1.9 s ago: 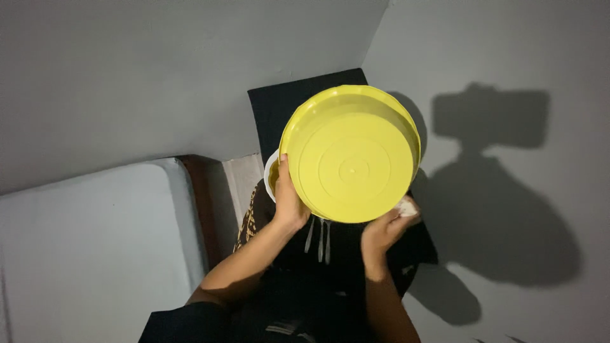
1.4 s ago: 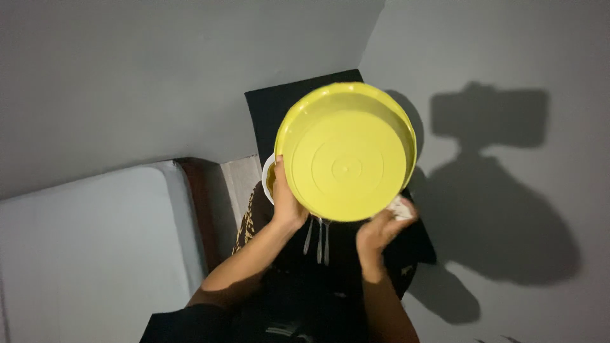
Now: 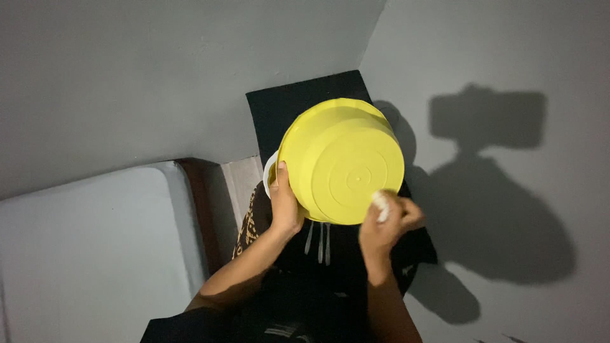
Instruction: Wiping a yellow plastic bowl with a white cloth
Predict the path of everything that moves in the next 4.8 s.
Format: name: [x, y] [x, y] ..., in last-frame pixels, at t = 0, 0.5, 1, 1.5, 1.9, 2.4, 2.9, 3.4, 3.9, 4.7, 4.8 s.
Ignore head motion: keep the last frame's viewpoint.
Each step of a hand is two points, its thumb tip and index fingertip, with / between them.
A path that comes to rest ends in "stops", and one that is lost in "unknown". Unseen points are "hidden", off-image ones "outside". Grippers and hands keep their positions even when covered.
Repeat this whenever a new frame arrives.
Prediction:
yellow plastic bowl: [341, 161] [347, 165] [355, 165] [356, 183] [353, 189] [346, 185] [342, 157] [345, 154] [347, 155] [341, 143] [342, 145]
white cloth: [380, 205] [387, 195] [383, 192] [408, 187] [384, 189] [412, 171] [410, 181] [408, 205] [407, 211] [374, 215] [386, 211]
left hand: [281, 164]/[301, 160] [289, 167]/[309, 170] [303, 167]/[318, 173] [325, 180]/[330, 183] [331, 188]/[324, 200] [298, 175]/[302, 190] [276, 160]/[299, 159] [278, 160]/[297, 152] [282, 162]/[303, 153] [277, 159]/[296, 148] [276, 159]/[295, 147]
right hand: [375, 203]/[381, 197] [377, 196]/[383, 185] [376, 197]/[382, 180] [394, 189]/[396, 177] [373, 194]/[375, 184] [403, 177]/[402, 158] [399, 188]/[400, 173] [388, 206]/[399, 196] [391, 209]/[405, 202] [368, 206]/[377, 203] [375, 204]/[384, 202]

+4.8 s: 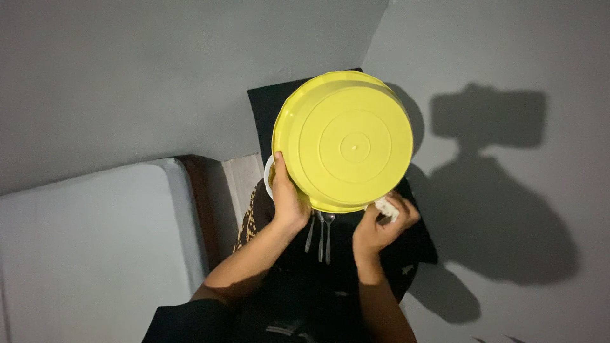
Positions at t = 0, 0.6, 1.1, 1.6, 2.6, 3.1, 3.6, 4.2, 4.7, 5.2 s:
yellow plastic bowl: [343, 141] [342, 137] [352, 146] [371, 160] [378, 166] [360, 150] [355, 171] [359, 199] [350, 197] [346, 196]
white cloth: [386, 208] [346, 214] [341, 224] [330, 200] [331, 212] [356, 225] [385, 206] [427, 178] [346, 194] [356, 197]
left hand: [277, 154]/[296, 142] [278, 153]/[302, 143] [288, 159]/[308, 148] [312, 179]/[328, 189] [326, 180]/[348, 175] [287, 152]/[316, 145] [273, 160]/[298, 151] [295, 189]/[296, 204] [326, 191]/[314, 200] [326, 192]/[317, 198]
right hand: [375, 201]/[384, 199] [352, 208]/[363, 203] [342, 221]/[359, 213] [339, 200]/[341, 180] [335, 218]/[339, 223] [363, 225]/[371, 224] [405, 209]/[407, 217] [428, 192]/[429, 183] [342, 207]/[351, 198] [359, 209]/[359, 195]

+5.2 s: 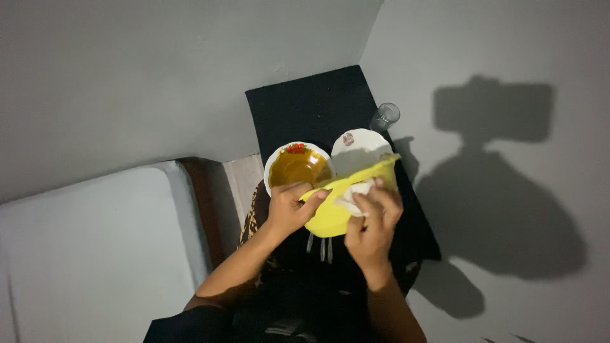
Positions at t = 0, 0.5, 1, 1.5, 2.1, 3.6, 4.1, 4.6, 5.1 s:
yellow plastic bowl: [345, 195] [348, 182] [345, 180] [343, 176] [354, 174] [339, 178] [333, 190] [332, 187] [333, 185]
white cloth: [356, 196] [350, 201] [371, 192] [374, 185] [335, 201] [338, 191] [345, 187] [357, 179] [366, 173]
left hand: [324, 191]/[316, 198] [332, 194]/[318, 192] [327, 194]/[314, 193] [318, 191]/[307, 195] [325, 193]/[319, 182] [310, 183]/[298, 193] stops
right hand: [358, 208]/[358, 194] [351, 208]/[355, 194] [363, 199]/[374, 186] [369, 197]/[379, 178] [333, 218]/[336, 200] [342, 206]/[339, 189] [350, 202]/[345, 183] [357, 197]/[357, 178] [364, 194]/[366, 172]

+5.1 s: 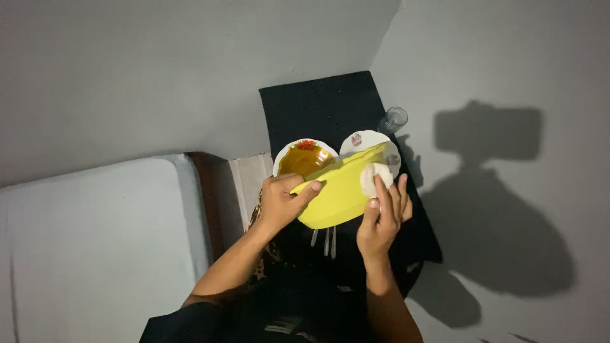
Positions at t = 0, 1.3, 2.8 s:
yellow plastic bowl: [341, 188] [338, 152] [366, 184]
white cloth: [376, 178] [389, 201] hidden
left hand: [320, 185]/[308, 196] [269, 154]/[294, 147] [292, 169]/[310, 170]
right hand: [373, 199]/[375, 178] [364, 221]/[376, 201] [426, 209]/[412, 199]

